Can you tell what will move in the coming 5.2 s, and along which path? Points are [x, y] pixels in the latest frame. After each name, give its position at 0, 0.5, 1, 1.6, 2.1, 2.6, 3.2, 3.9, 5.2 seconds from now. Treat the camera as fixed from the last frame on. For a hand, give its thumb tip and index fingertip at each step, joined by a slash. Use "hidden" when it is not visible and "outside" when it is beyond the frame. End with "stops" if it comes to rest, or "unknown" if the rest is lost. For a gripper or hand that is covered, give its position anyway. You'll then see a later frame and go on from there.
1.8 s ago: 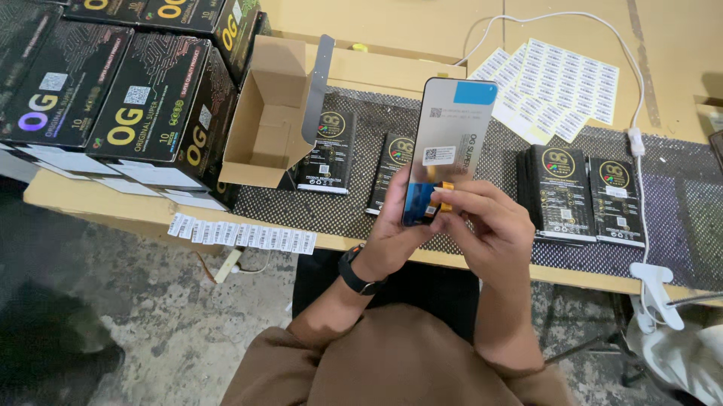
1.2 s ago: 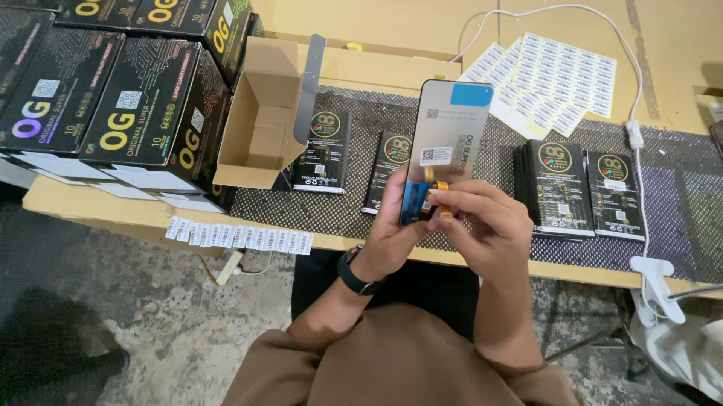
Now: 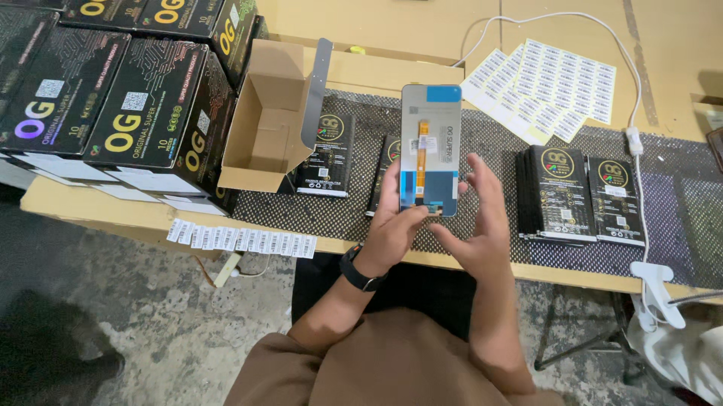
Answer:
phone display panel: [430, 150] [426, 148] [438, 189] [489, 180] [492, 189] [490, 181] [450, 144] [471, 173] [462, 165]
clear printed protective film: hidden hidden hidden [489, 180] [492, 189] [490, 181] [429, 201] [478, 250] [441, 229]
left hand: [432, 208]/[413, 151] [425, 206]/[405, 153] [431, 211]/[443, 166] [457, 240]/[464, 205] [450, 233]/[449, 225] [450, 241]/[453, 207] [437, 208]/[423, 184] [418, 232]/[424, 193] [387, 184]/[385, 155]
right hand: [429, 219]/[481, 161] [428, 211]/[461, 165] [463, 210]/[466, 179] [490, 203]/[494, 184] [502, 202]/[513, 179] [563, 158]/[567, 153] [436, 251]/[438, 244] [557, 255]/[555, 251] [513, 247]/[510, 246]

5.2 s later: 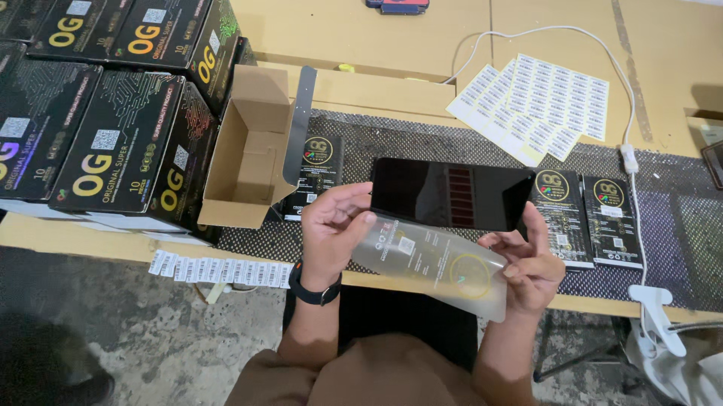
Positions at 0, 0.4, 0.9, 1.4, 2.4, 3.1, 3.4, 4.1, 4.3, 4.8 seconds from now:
phone display panel: [452, 194] [452, 197] [452, 200] [453, 199] [453, 206] [459, 221] [458, 227] [449, 236] [447, 238] [461, 249]
clear printed protective film: [432, 262] [430, 261] [429, 261] [437, 259] [453, 206] [459, 221] [458, 227] [450, 230] [449, 231] [470, 231]
left hand: [374, 215]/[371, 185] [370, 211]/[369, 184] [373, 210]/[370, 182] [373, 213]/[370, 185] [383, 220]/[383, 182] [384, 223]/[390, 181] [392, 240]/[409, 191] [390, 214]/[403, 208] [389, 213]/[401, 211] [404, 225]/[415, 228]
right hand: [507, 279]/[504, 277] [508, 279]/[504, 278] [507, 281]/[504, 280] [512, 273]/[507, 271] [530, 248]/[536, 237] [523, 265]/[528, 260] [531, 259]/[530, 255] [529, 245]/[528, 245] [528, 243]/[530, 245] [557, 231]/[558, 235]

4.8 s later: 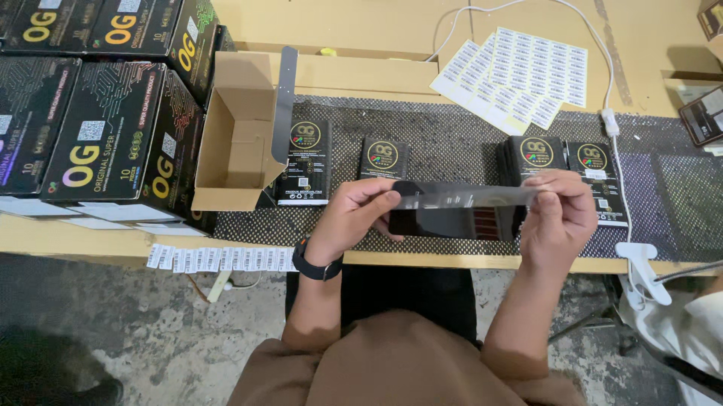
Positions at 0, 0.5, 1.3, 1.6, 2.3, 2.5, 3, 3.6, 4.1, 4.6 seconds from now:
phone display panel: [454, 214] [462, 215] [448, 149] [458, 153] [468, 156] [471, 158] [465, 155] [461, 139] [452, 151] [461, 166]
clear printed protective film: [461, 196] [475, 214] [450, 144] [458, 153] [468, 156] [471, 158] [465, 155] [461, 139] [452, 151] [461, 166]
left hand: [397, 195]/[408, 198] [405, 198]/[406, 212] [415, 190]/[410, 170] [419, 198]/[411, 178] [430, 204]/[419, 183] [432, 205]/[420, 184] [428, 204]/[415, 184] [432, 192]/[417, 180] [434, 200]/[419, 186] [431, 212]/[421, 201]
right hand: [545, 190]/[546, 194] [562, 231]/[561, 230] [435, 245]/[436, 188] [455, 217]/[456, 162] [502, 159]/[493, 170] [495, 156]/[491, 172] [466, 186]/[488, 169] [449, 169]/[444, 170] [476, 168]/[448, 155] [462, 186]/[458, 181]

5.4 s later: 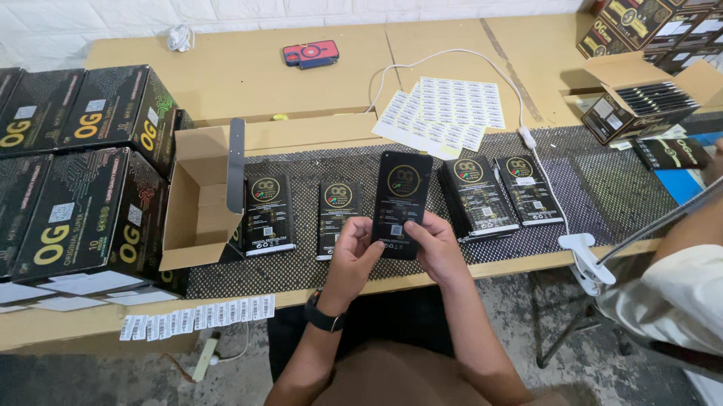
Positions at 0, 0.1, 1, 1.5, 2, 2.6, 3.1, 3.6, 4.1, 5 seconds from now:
phone display panel: [401, 205] [401, 206] [363, 203] [323, 248] [241, 294] [241, 295] [361, 253] [389, 241] [394, 259] [355, 221]
small white barcode sticker: hidden hidden hidden hidden hidden [287, 280] [390, 252] [383, 240] [386, 245] [347, 202]
left hand: [382, 242]/[376, 226] [383, 242]/[377, 226] [365, 239]/[364, 207] [341, 299]/[331, 250] [263, 363]/[234, 301] [265, 366]/[241, 292] [360, 321]/[358, 253] [379, 303]/[380, 248] [390, 321]/[392, 258] [364, 273]/[355, 227]
right hand: [405, 223]/[399, 213] [405, 223]/[398, 213] [372, 256]/[373, 219] [370, 305]/[356, 298] [312, 334]/[292, 312] [318, 307]/[298, 291] [382, 258]/[393, 245] [372, 241]/[391, 231] [389, 231]/[443, 183] [384, 287]/[397, 236]

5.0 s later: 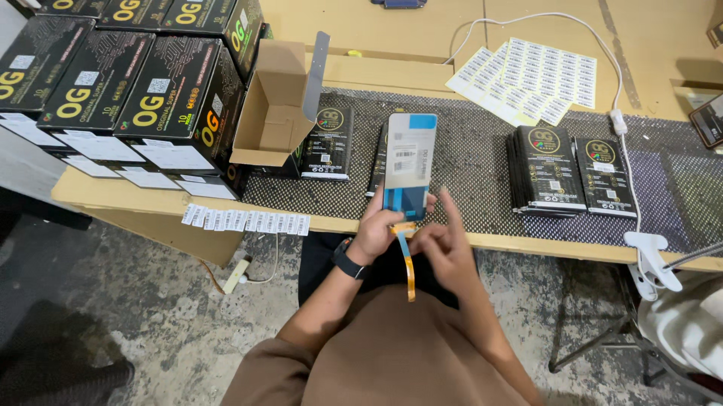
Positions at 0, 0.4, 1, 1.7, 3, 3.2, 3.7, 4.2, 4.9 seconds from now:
phone display panel: [409, 167] [421, 177] [484, 196] [504, 159] [523, 170] [522, 170] [490, 166] [455, 182] [425, 173]
clear printed protective film: hidden hidden [484, 196] [504, 159] [523, 170] [522, 170] [490, 166] [475, 177] hidden
black sleeve with gold logo: [378, 161] [378, 161] [395, 158] [405, 179] [423, 188] [424, 190] [429, 189] [424, 187] [415, 179]
left hand: [406, 219]/[407, 173] [413, 222]/[420, 183] [414, 200]/[421, 166] [409, 204]/[394, 168] [407, 210]/[408, 166] [408, 209]/[407, 166] [412, 220]/[409, 163] [415, 220]/[406, 162] [413, 213]/[390, 160]
right hand: [424, 235]/[449, 188] [423, 235]/[439, 191] [466, 216]/[472, 202] [483, 182]/[496, 163] [506, 191]/[526, 171] [501, 190]/[521, 171] [480, 190]/[486, 169] [466, 202]/[480, 175] [443, 217]/[469, 164]

